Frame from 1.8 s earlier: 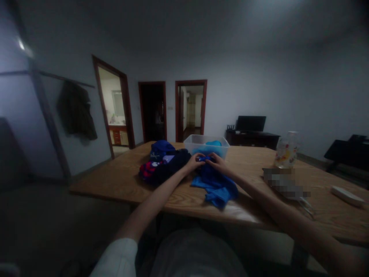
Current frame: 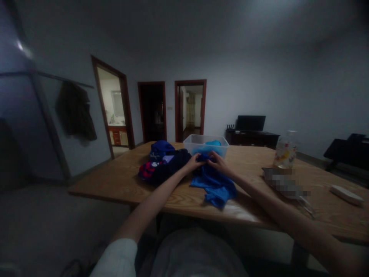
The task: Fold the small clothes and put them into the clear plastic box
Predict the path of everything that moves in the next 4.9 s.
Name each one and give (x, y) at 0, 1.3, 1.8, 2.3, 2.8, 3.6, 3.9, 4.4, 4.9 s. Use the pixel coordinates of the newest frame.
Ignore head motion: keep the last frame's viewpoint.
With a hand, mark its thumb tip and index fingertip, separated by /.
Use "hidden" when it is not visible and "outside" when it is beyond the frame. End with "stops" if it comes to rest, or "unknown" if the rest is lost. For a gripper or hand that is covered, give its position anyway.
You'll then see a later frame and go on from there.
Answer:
left hand: (207, 162)/(204, 158) (207, 161)/(203, 155) (207, 165)/(204, 159) (211, 170)/(208, 160) (207, 168)/(205, 164) (208, 170)/(207, 164) (206, 165)/(206, 161) (208, 161)/(206, 163) (206, 164)/(205, 158)

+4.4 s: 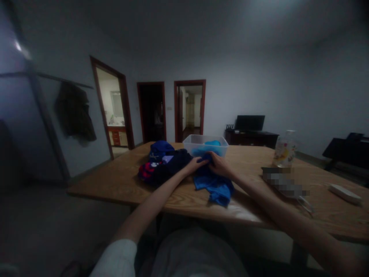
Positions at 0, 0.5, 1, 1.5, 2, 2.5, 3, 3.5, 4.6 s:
royal blue small garment: (213, 180) (212, 178) (213, 177) (212, 178) (212, 177) (212, 178) (212, 178) (211, 177) (210, 172)
left hand: (208, 161)/(206, 163) (205, 164)/(205, 158) (202, 158)/(204, 158) (204, 155)/(206, 154) (204, 158)/(203, 156) stops

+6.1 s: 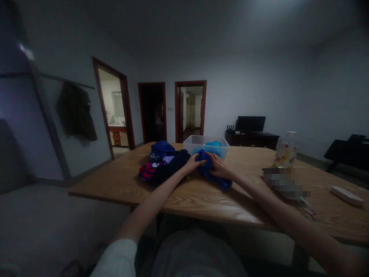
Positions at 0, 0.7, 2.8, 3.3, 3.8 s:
royal blue small garment: (210, 168) (209, 167) (203, 168) (214, 170) (207, 136)
left hand: (207, 161)/(203, 156) (208, 162)/(207, 156) (203, 157)/(201, 156) (204, 160)/(204, 170) (205, 172)/(204, 172)
right hand: (210, 169)/(206, 153) (208, 159)/(207, 157) (205, 166)/(206, 158) (215, 158)/(213, 162) (212, 136)/(218, 131)

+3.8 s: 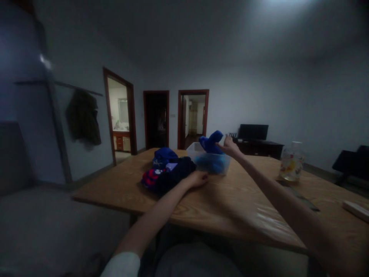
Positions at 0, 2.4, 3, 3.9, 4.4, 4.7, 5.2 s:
royal blue small garment: (212, 143) (207, 153) stops
black small garment: (176, 173) (203, 177) stops
left hand: (208, 180)/(208, 180) (210, 170)/(211, 168) (209, 167)/(208, 169) (210, 169)/(208, 170) stops

